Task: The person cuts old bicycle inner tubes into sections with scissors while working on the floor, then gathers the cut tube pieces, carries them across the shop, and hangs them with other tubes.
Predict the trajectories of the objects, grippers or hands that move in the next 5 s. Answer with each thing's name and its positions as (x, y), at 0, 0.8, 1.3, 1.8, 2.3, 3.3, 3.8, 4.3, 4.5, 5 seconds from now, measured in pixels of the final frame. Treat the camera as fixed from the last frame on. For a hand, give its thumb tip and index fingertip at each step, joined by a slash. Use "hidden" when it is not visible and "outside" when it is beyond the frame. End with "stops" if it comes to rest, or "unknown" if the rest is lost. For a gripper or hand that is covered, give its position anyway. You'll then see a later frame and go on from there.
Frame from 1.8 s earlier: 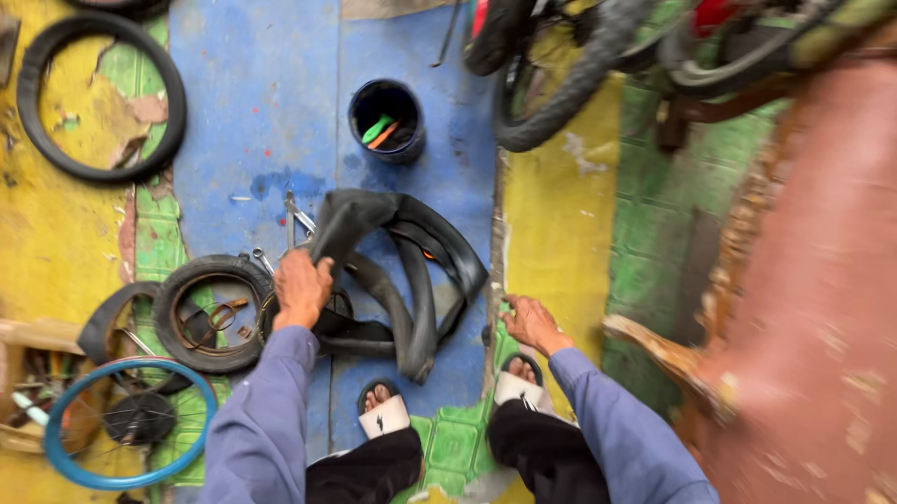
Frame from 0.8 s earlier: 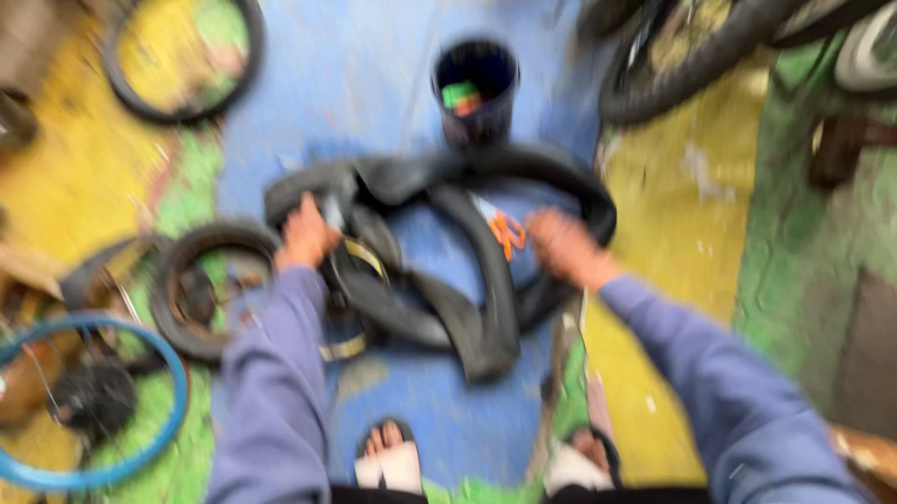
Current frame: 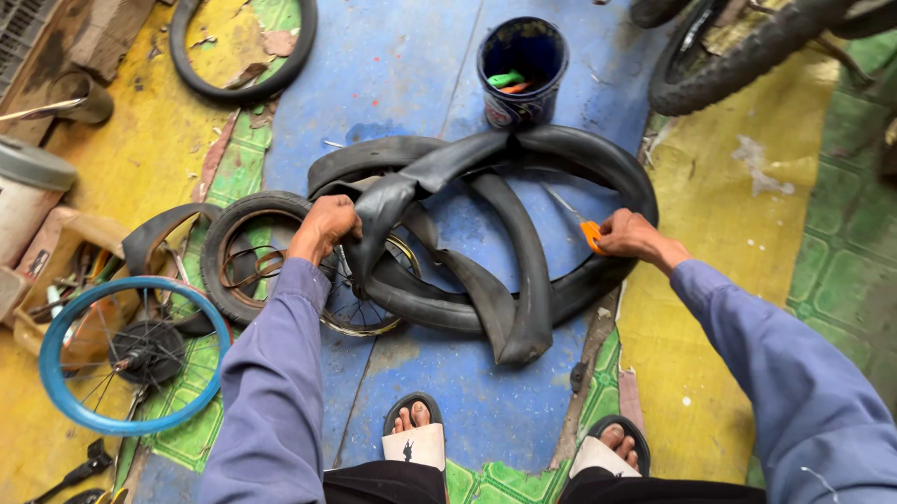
orange-handled scissors: (583, 227) (528, 199) (537, 226) (530, 286) (517, 275) (513, 281) (504, 292) stops
black inner tube: (469, 151) (500, 184) (502, 181) (494, 175) (489, 179) (492, 176) (491, 182) stops
left hand: (362, 228)/(360, 218) (485, 226)/(486, 210) (482, 229)/(477, 208) (430, 224)/(438, 193) (428, 213)/(439, 203) (439, 192)/(442, 185) (434, 223)/(441, 188) (445, 228)/(444, 214) (450, 236)/(446, 224) (457, 243)/(456, 224)
right hand: (592, 243)/(595, 241) (504, 212)/(514, 199) (515, 231)/(523, 228) (539, 247)/(531, 282) (511, 264)/(525, 273) (504, 278)/(519, 280) (500, 284)/(510, 287) (493, 292)/(504, 286) (492, 293)/(502, 290) (489, 294)/(514, 291)

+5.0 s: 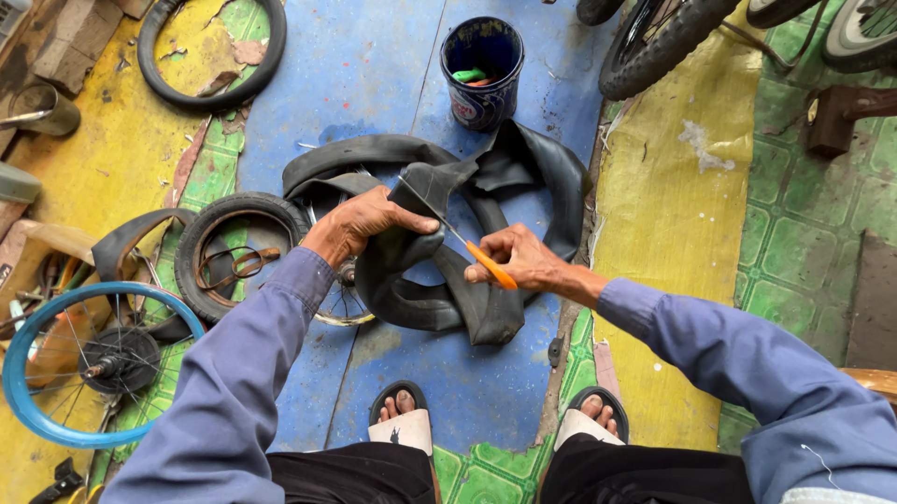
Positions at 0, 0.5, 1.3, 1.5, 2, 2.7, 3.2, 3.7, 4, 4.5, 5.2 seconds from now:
orange-handled scissors: (469, 246) (474, 238) (475, 242) (475, 239) (510, 190) (557, 255) (638, 40) outside outside (662, 15) (510, 233)
black inner tube: (465, 172) (475, 171) (475, 172) (477, 170) (465, 174) (468, 169) (540, 204) (543, 176) (539, 168) (492, 144) (454, 150)
left hand: (432, 228)/(430, 212) (432, 212)/(434, 213) (444, 218)/(445, 230) (443, 224)/(443, 235) (428, 220)/(431, 228) (314, 145)/(314, 155) (398, 158)/(374, 141) (575, 242)/(524, 171) (519, 231)/(527, 216) (474, 169)/(468, 158) (428, 143)/(436, 159)
right hand: (466, 277)/(490, 275) (468, 268)/(494, 268) (467, 268)/(484, 268) (472, 272)/(494, 271) (498, 220)/(525, 219) (561, 268)/(580, 264) (624, 116)/(630, 88) (547, 51)/(551, 46) (643, 44)/(651, 20) (634, 74)/(640, 59) (511, 245)/(523, 273)

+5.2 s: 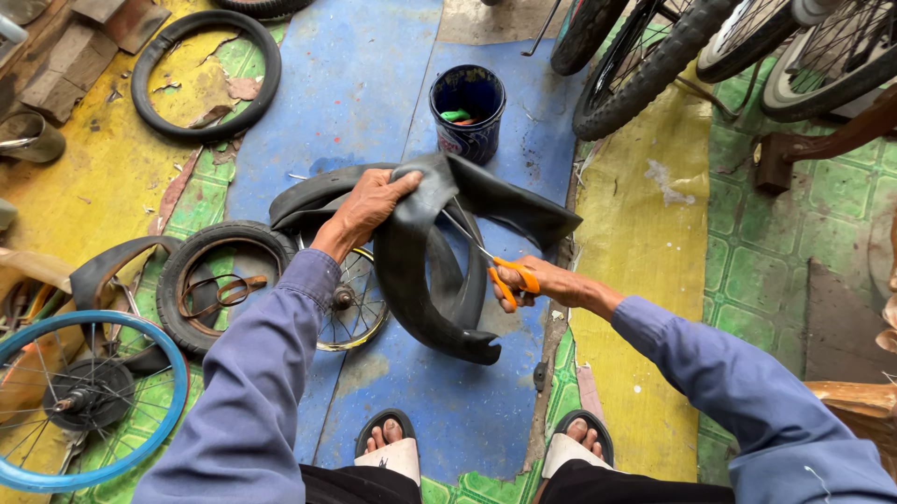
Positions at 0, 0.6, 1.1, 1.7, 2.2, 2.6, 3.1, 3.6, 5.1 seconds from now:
orange-handled scissors: (495, 260) (477, 258) (462, 246) (474, 242) (477, 237) (482, 235) (487, 223) (501, 196) (476, 244)
black inner tube: (442, 182) (438, 186) (451, 180) (463, 191) (469, 195) (476, 195) (505, 202) (526, 209) (526, 209)
curved black tube section: hidden hidden hidden hidden hidden hidden hidden (458, 257) (396, 249)
left hand: (417, 175)/(424, 190) (412, 190)/(419, 196) (419, 205)/(418, 200) (441, 220)/(438, 212) (442, 202)/(449, 204) (451, 212)/(454, 213) (442, 214)/(447, 213) (448, 172)/(464, 177) (419, 192)/(415, 183)
right hand: (496, 271)/(507, 299) (491, 262)/(481, 289) (458, 264)/(473, 281) (464, 263)/(484, 277) (465, 257)/(485, 266) (468, 257)/(489, 269) (476, 243)/(483, 252) (476, 208)/(491, 202) (486, 256)/(489, 277)

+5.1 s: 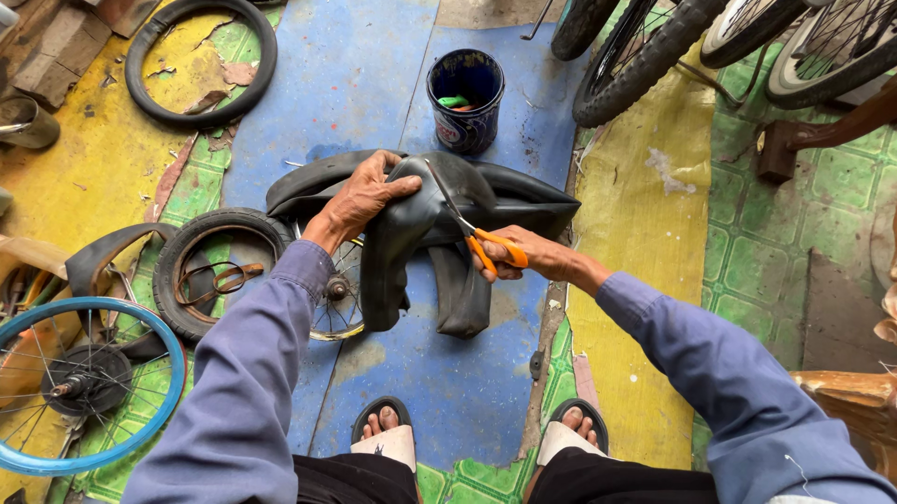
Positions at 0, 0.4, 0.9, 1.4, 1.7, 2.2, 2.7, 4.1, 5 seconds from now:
orange-handled scissors: (472, 232) (470, 235) (469, 234) (473, 214) (471, 224) (535, 199) (563, 155) (591, 243) (527, 285)
black inner tube: (521, 189) (521, 189) (521, 189) (521, 189) (521, 189) (521, 189) (521, 189) (521, 189) (485, 155)
short black tube section: hidden hidden hidden hidden hidden (503, 164) hidden (636, 229) (636, 229)
curved black tube section: (392, 238) (393, 238) (409, 253) (415, 245) (406, 258) (421, 245) (509, 220) (584, 275) (584, 275)
left hand: (416, 180)/(412, 171) (416, 183)/(420, 186) (431, 201)/(433, 201) (440, 183)/(448, 183) (444, 200)/(451, 202) (453, 190)/(455, 197) (466, 178)/(482, 185) (481, 244)/(479, 212) (473, 287)/(473, 269)
right hand: (482, 244)/(485, 266) (470, 255)/(486, 267) (465, 253)/(476, 265) (464, 232)/(480, 245) (466, 247)/(485, 255) (523, 217)/(527, 223) (552, 185)/(572, 178) (581, 266)/(589, 252) (532, 286)/(534, 321)

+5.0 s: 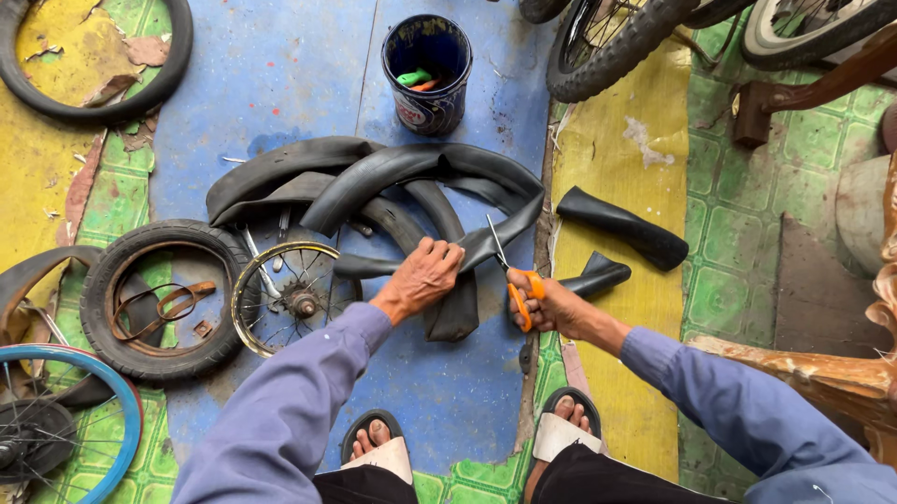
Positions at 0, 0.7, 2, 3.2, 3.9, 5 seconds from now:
orange-handled scissors: (509, 272) (512, 280) (509, 262) (536, 220) (594, 231) (494, 253)
black inner tube: (469, 162) (469, 167) (458, 162) (426, 165) (475, 173) (480, 212)
left hand: (452, 278)/(451, 260) (471, 230)/(463, 228) (480, 251)/(477, 250) (416, 187)/(399, 195) (434, 186)/(413, 173) (451, 237)/(459, 213)
right hand: (514, 273)/(518, 307) (506, 296)/(516, 308) (497, 275)/(511, 293) (524, 241)/(544, 248) (594, 246)/(600, 233) (489, 253)/(507, 292)

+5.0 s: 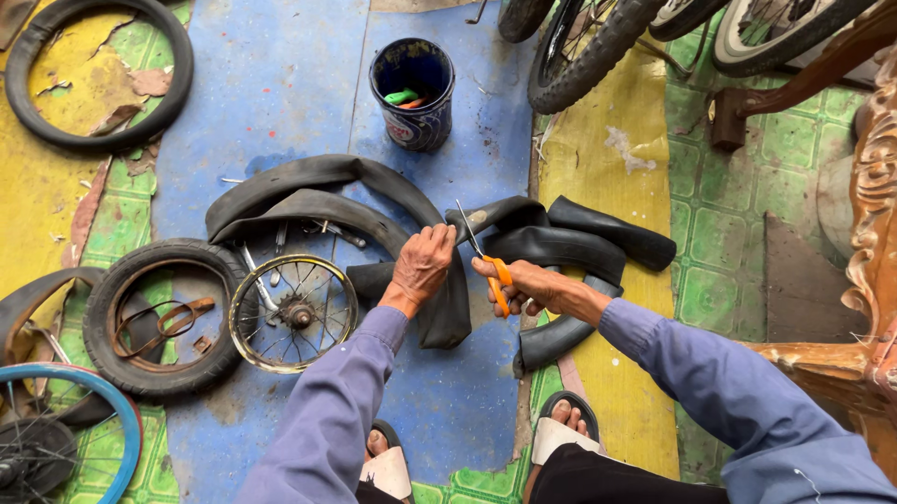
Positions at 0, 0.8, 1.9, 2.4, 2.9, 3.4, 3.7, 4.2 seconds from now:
orange-handled scissors: (485, 260) (489, 272) (500, 256) (498, 250) (493, 252) (518, 240) (516, 238) (572, 166)
black inner tube: (469, 221) (475, 216) (495, 223) (501, 214) (496, 196) stops
black tube section: hidden hidden hidden hidden (419, 230) (412, 214) (431, 215) (456, 222)
left hand: (443, 248)/(450, 224) (455, 220)/(452, 219) (478, 238)/(469, 230) (475, 245)/(467, 240) (468, 245)/(460, 237) (454, 228)/(444, 221) (478, 230)/(464, 204) (493, 257)/(486, 257)
right hand: (479, 260)/(499, 298) (477, 293)/(503, 302) (491, 271)/(505, 291) (491, 267)/(516, 281) (486, 269)/(510, 285) (514, 253)/(534, 271) (512, 251)/(527, 273) (564, 182)/(566, 199)

